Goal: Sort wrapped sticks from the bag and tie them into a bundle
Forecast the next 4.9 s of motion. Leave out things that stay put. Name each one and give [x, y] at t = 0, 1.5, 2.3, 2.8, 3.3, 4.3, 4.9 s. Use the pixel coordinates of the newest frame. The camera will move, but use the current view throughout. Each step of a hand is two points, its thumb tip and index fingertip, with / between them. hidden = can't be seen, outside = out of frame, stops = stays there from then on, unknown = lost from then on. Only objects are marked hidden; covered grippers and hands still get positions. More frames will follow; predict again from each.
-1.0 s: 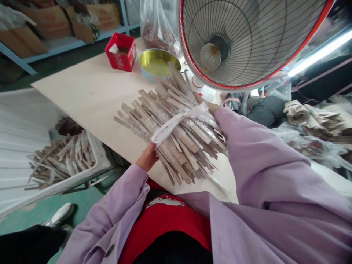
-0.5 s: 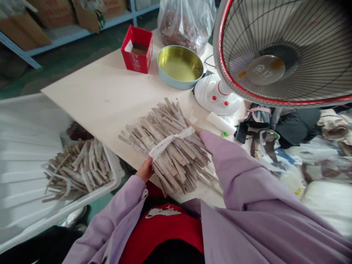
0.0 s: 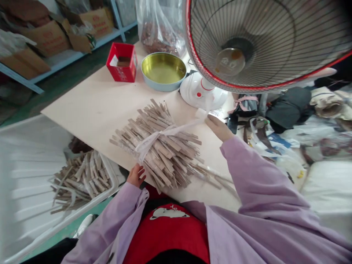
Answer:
single flat wrapped stick: [216, 176] [218, 207] [213, 180] [216, 174] [209, 164] [103, 133] [118, 125]
small bunch of wrapped sticks: hidden [231, 168] [256, 191] [257, 202] [234, 196] [82, 134] [96, 125]
left hand: [139, 166]/[142, 169] [239, 226]/[241, 222] [246, 199]/[242, 194] [249, 213]/[245, 195] [209, 206]/[217, 191] [107, 137]/[122, 133] [119, 133]/[131, 133]
right hand: [209, 124]/[208, 120] [232, 171]/[231, 169] [254, 193]/[251, 186] [258, 203]/[251, 194] unknown

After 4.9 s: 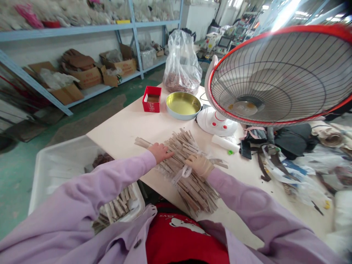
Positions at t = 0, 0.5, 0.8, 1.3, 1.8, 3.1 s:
single flat wrapped stick: [150, 146] [155, 148] [158, 148] [161, 153] hidden hidden
small bunch of wrapped sticks: [149, 147] [154, 149] [157, 149] [160, 155] hidden hidden
left hand: [165, 154]/[173, 155] [169, 156]/[177, 156] [172, 157]/[180, 157] [171, 162]/[178, 156] [177, 160]/[179, 159] [178, 163]/[180, 161]

